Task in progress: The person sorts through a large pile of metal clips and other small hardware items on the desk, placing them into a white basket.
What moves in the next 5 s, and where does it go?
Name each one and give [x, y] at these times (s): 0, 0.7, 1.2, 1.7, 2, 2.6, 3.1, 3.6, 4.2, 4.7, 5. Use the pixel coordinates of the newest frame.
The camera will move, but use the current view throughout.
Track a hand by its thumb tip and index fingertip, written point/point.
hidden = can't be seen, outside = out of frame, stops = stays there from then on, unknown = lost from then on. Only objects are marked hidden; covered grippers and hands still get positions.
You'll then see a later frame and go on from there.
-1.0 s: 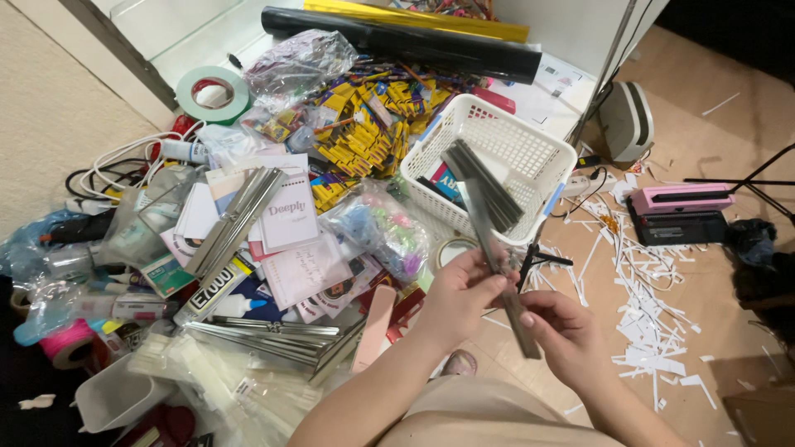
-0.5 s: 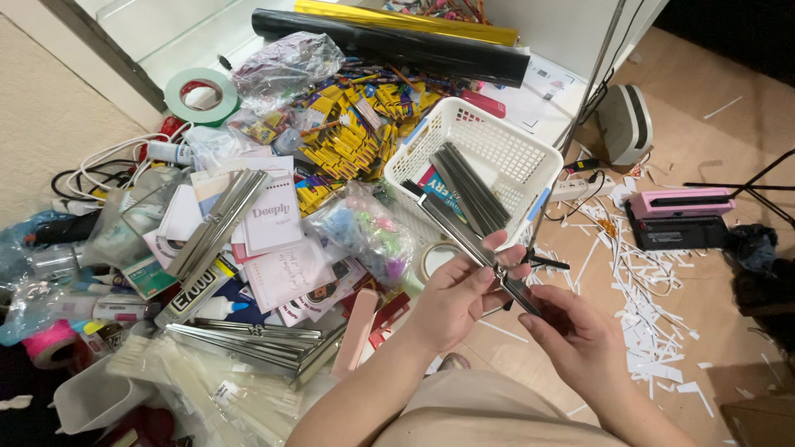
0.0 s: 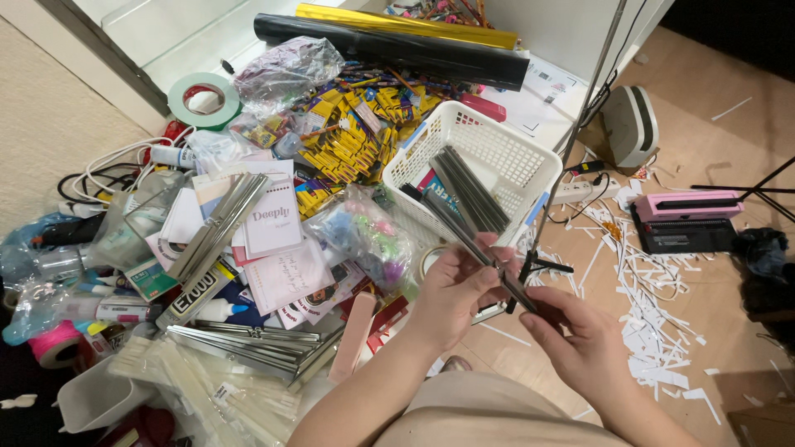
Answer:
bundle of long silver metal binder clips: [487, 257] [502, 314] [497, 326] [475, 298] [480, 266] [473, 187] [469, 184] [470, 185] [467, 183] [469, 187] [471, 188]
left hand: [494, 273]/[491, 244] [498, 308]/[508, 294] [500, 310]/[493, 315] [479, 303]/[487, 288] [458, 275]/[459, 258] [435, 189]/[440, 171] [445, 234]/[447, 220] stops
right hand: [526, 319]/[528, 296] [533, 245]/[523, 225] [516, 254]/[503, 228] [500, 247]/[488, 230] [489, 261]/[484, 255] [495, 217]/[499, 216] [468, 219]/[471, 224] [469, 224]/[477, 229] [471, 222]/[479, 226] [468, 223]/[476, 229] [477, 224]/[485, 227]

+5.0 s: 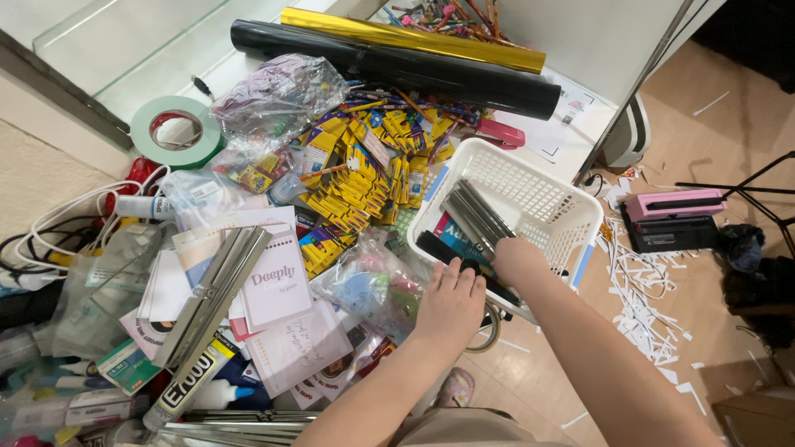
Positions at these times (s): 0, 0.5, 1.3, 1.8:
bundle of long silver metal binder clips: [489, 225] [487, 223] [479, 223] [485, 246]
left hand: [474, 289]/[479, 279] [477, 290]/[481, 278] [448, 286]/[453, 267] [213, 295]/[206, 271]
right hand: [498, 266]/[505, 268] [495, 261]/[507, 262] [478, 252]/[507, 233] [484, 241]/[499, 227]

